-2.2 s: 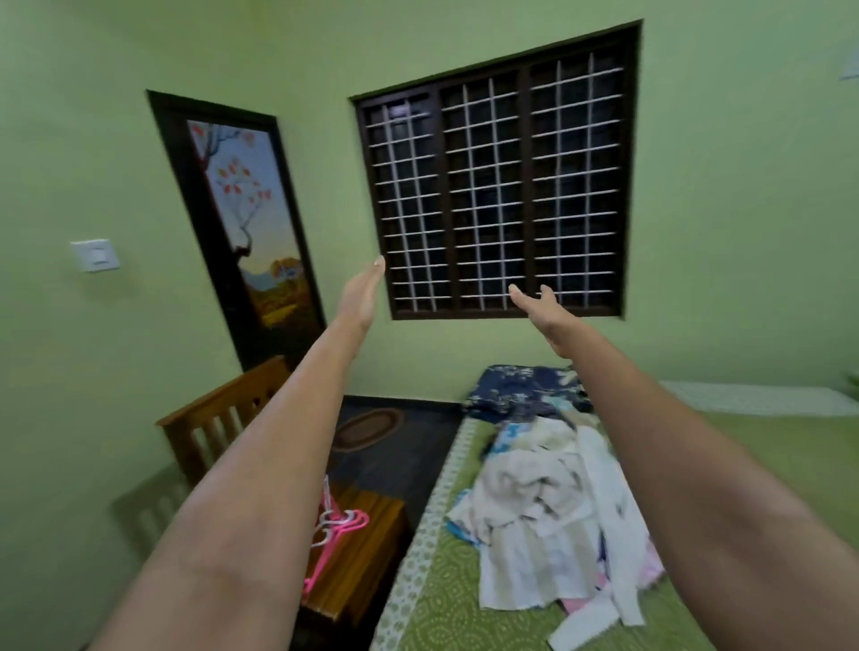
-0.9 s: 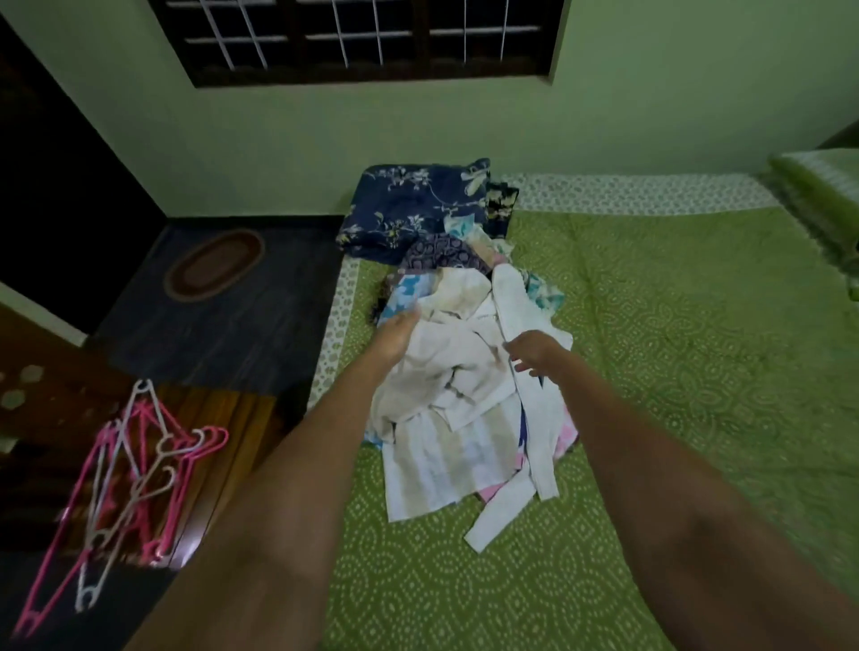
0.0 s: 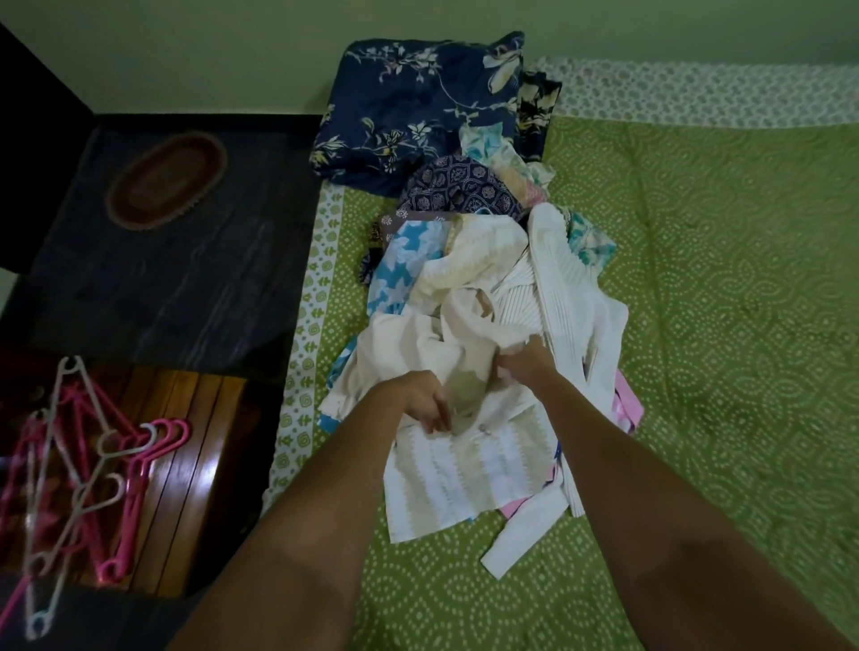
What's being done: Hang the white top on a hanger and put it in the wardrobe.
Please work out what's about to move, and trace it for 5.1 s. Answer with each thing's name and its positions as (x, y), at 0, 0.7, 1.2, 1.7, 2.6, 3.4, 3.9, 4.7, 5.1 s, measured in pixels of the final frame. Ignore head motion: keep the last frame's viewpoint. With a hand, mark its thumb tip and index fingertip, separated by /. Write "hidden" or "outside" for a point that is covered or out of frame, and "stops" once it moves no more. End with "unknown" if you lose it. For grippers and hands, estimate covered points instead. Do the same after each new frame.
white ribbed short-sleeve top: (436, 362) (437, 373) (350, 423) (435, 486) (493, 417) stops
white plastic hanger: (74, 450) (74, 450) (74, 450) (74, 450) (74, 450) (74, 450) (109, 440) (165, 424) (429, 408)
left hand: (438, 431)/(447, 425) (425, 365)/(423, 356) (6, 598)/(95, 523) outside (193, 483)/(144, 427) outside unknown
right hand: (501, 356)/(522, 343) (461, 369)/(460, 308) (571, 478)/(538, 434) outside (413, 405)/(444, 372) (88, 467)/(96, 479) unknown

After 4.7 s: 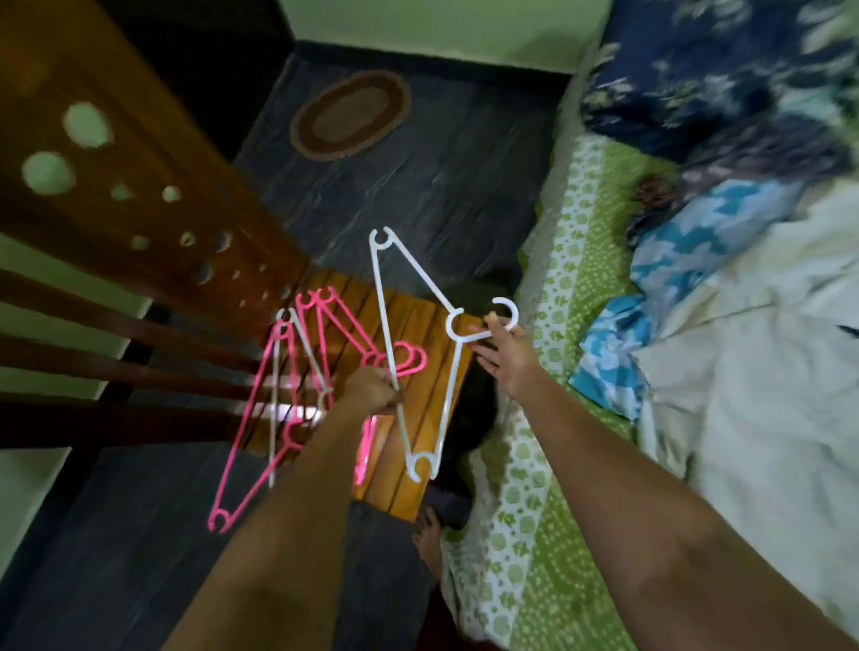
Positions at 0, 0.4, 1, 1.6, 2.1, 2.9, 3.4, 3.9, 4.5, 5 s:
white ribbed short-sleeve top: (772, 430) (772, 430) (728, 483) (763, 502) (803, 534) outside outside outside outside outside
white plastic hanger: (419, 349) (777, 396) outside outside outside outside hidden hidden hidden hidden
left hand: (395, 400)/(391, 398) (730, 464)/(711, 434) (828, 395)/(811, 361) (826, 354)/(817, 334) outside outside unknown
right hand: (482, 317)/(475, 321) (851, 391)/(840, 396) outside outside outside unknown

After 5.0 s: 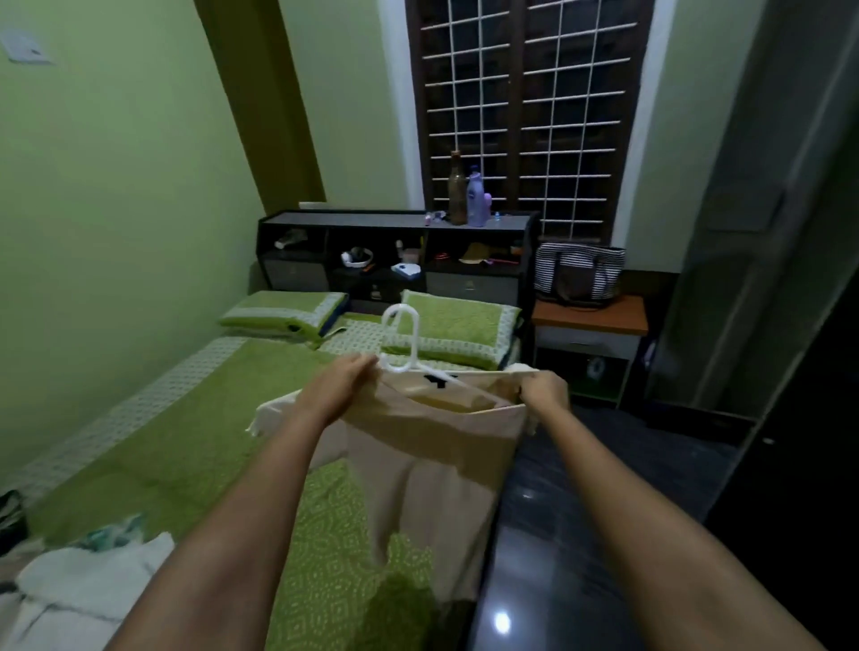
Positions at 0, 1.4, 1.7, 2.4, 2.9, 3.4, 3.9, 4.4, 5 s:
white ribbed short-sleeve top: (429, 463) (607, 294) (657, 262) (804, 209) (834, 114) outside outside outside outside
white plastic hanger: (409, 383) (632, 212) (707, 201) outside outside outside hidden hidden outside
left hand: (370, 366)/(376, 369) (608, 201)/(600, 204) (689, 181)/(679, 187) outside outside outside outside outside outside
right hand: (518, 382)/(517, 394) (683, 213)/(683, 221) (748, 201)/(759, 196) outside outside outside unknown

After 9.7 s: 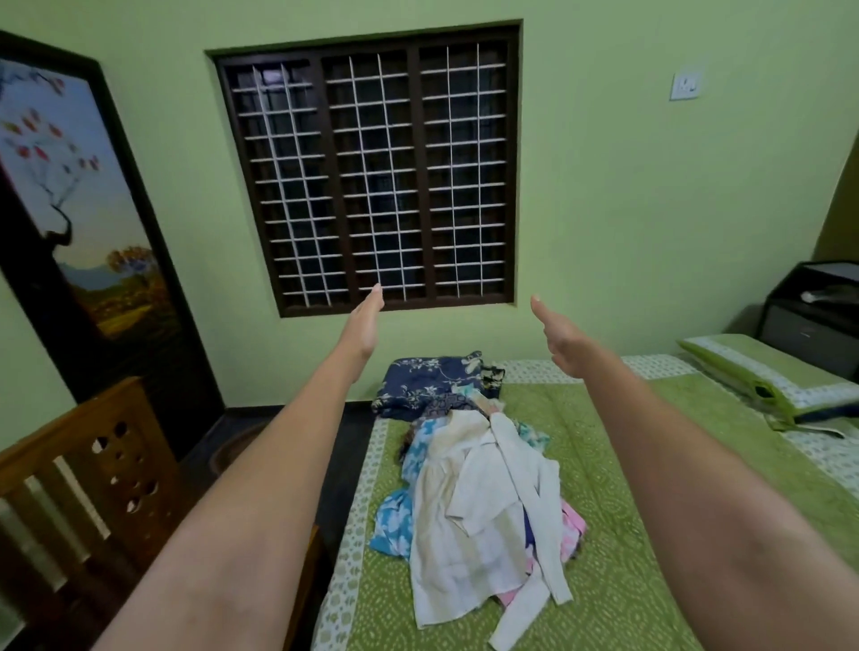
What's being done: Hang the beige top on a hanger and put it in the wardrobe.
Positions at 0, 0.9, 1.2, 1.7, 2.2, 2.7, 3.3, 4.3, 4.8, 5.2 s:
beige striped top: (456, 537) (456, 537) (456, 537) (458, 543) (464, 476) (464, 391) (464, 432) (436, 533) (468, 563) (479, 612)
left hand: (378, 287)/(376, 291) (434, 416)/(428, 417) (442, 451)/(433, 445) (447, 447)/(442, 444) (459, 368)/(459, 373) (455, 305)/(456, 314) (439, 326)/(442, 323) (372, 447)/(367, 452) (412, 411)/(418, 401) (404, 432)/(385, 417)
right hand: (530, 296)/(537, 309) (494, 432)/(500, 443) (467, 446)/(473, 444) (467, 452)/(469, 447) (459, 363)/(460, 380) (461, 313)/(463, 311) (489, 331)/(487, 332) (502, 450)/(508, 461) (495, 408)/(502, 406) (457, 410)/(474, 413)

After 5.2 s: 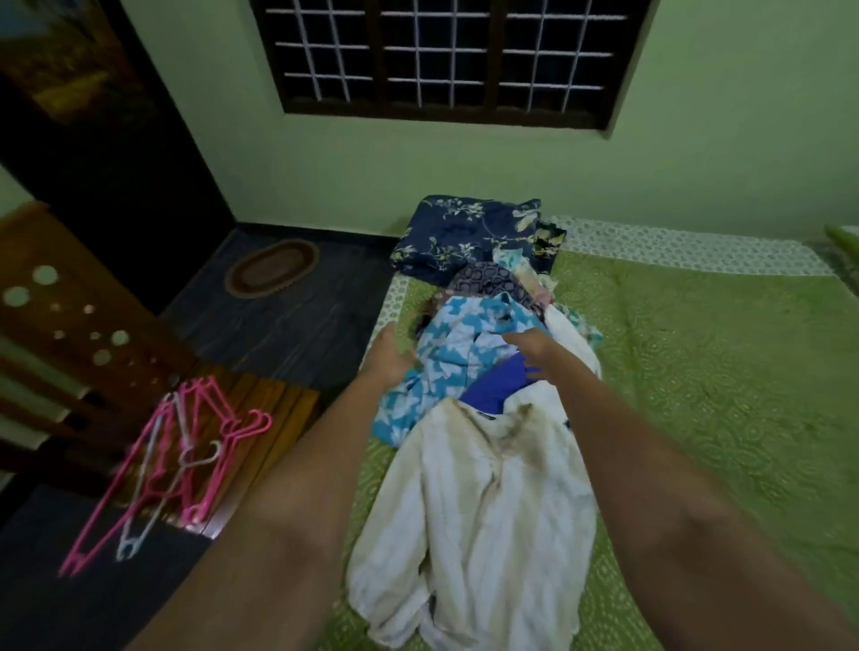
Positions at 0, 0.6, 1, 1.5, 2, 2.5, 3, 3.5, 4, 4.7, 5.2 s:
beige striped top: (483, 523) (483, 523) (483, 523) (483, 523) (483, 523) (483, 523) (483, 523) (475, 555) (473, 549) (497, 505) (498, 490)
pink plastic hanger: (121, 490) (121, 490) (121, 490) (134, 476) (146, 473) (227, 435) (499, 461) (531, 456) (527, 456) (574, 422) (731, 492)
left hand: (415, 354)/(392, 322) (106, 445)/(111, 451) (114, 472)/(117, 480) (153, 472)/(151, 480) (155, 468)/(157, 474) (237, 419)/(228, 412) (463, 444)/(474, 441) (477, 430)/(472, 424) (466, 439)/(476, 411) (539, 384)/(533, 383) (683, 377)/(665, 369)
right hand: (500, 336)/(524, 335) (231, 402)/(228, 413) (207, 442)/(214, 451) (219, 449)/(227, 456) (190, 471)/(198, 479) (247, 422)/(233, 428) (529, 452)/(521, 459) (560, 452)/(554, 459) (533, 425)/(530, 441) (587, 385)/(595, 391) (588, 452)/(588, 481)

